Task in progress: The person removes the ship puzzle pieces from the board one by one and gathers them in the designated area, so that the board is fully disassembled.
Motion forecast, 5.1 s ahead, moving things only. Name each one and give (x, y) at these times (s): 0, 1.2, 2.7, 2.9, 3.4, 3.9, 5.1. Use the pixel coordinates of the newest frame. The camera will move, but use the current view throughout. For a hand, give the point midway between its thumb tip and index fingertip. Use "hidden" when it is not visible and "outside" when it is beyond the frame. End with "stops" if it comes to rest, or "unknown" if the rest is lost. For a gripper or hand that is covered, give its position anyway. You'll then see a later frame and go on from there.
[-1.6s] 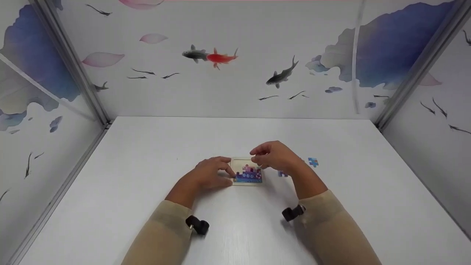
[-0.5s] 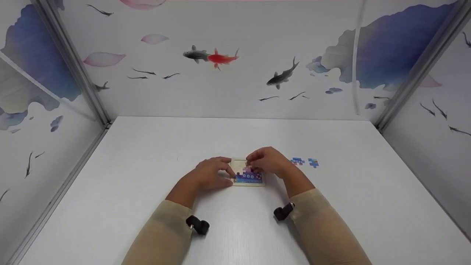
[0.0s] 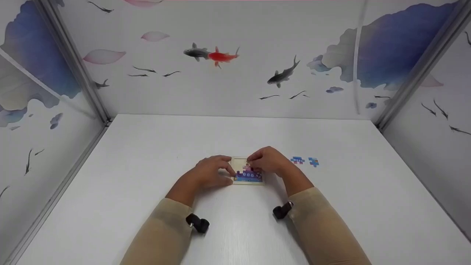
pink and purple puzzle piece: (248, 169) (248, 168) (264, 162) (281, 163) (299, 170) (301, 172) (302, 174)
right hand: (252, 163) (252, 164) (270, 157) (284, 157) (303, 165) (304, 166) (308, 164)

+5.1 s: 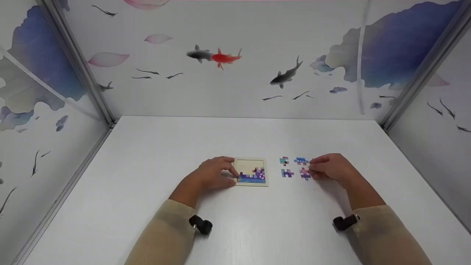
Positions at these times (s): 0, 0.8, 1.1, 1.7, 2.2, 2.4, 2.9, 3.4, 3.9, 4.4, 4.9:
right hand: (311, 165) (280, 163) (266, 159) (265, 166) (265, 170) (265, 170) (266, 169) (267, 168) (267, 168) (266, 170) (266, 173)

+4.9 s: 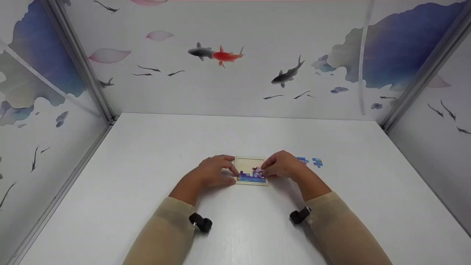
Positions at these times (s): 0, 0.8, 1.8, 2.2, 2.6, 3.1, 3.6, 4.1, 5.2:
purple and white puzzle piece: (258, 171) (258, 169) (281, 165) (307, 169) (322, 172) stops
right hand: (266, 172) (266, 173) (286, 160) (312, 165) (327, 168) (327, 170) (327, 168) (323, 166) (256, 161)

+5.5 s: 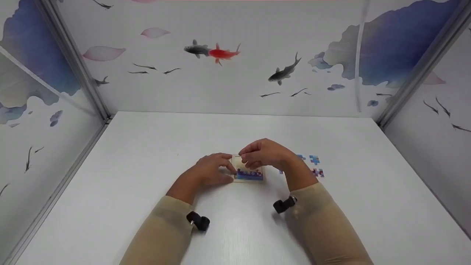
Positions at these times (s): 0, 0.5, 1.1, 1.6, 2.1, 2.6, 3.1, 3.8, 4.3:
blue corner puzzle piece: (239, 175) (239, 175) (240, 175) (239, 175) (239, 174) (240, 173) (242, 173) (271, 178) (286, 184)
right hand: (245, 158) (246, 168) (246, 172) (245, 171) (245, 169) (245, 168) (248, 166) (275, 174) (290, 177)

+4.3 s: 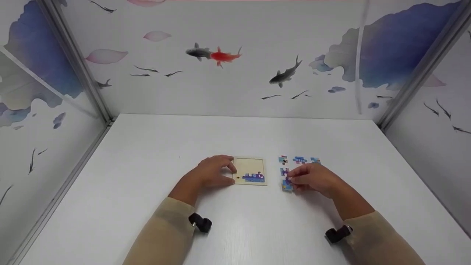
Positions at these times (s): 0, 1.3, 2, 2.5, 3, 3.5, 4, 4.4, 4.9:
right hand: (291, 178) (293, 179) (274, 169) (255, 162) (255, 170) (257, 175) stops

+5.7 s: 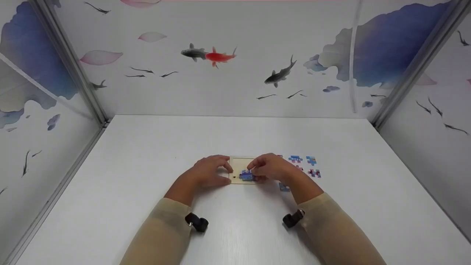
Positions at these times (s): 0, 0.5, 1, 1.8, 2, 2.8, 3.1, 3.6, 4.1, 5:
blue edge puzzle piece: (247, 175) (252, 170) (289, 175) (302, 188) (303, 187) (302, 188) (302, 188) (302, 188) (302, 188) hidden
right hand: (254, 171) (260, 167) (296, 172) (310, 182) (310, 182) (311, 179) (308, 178) (285, 176) (264, 166) (259, 172)

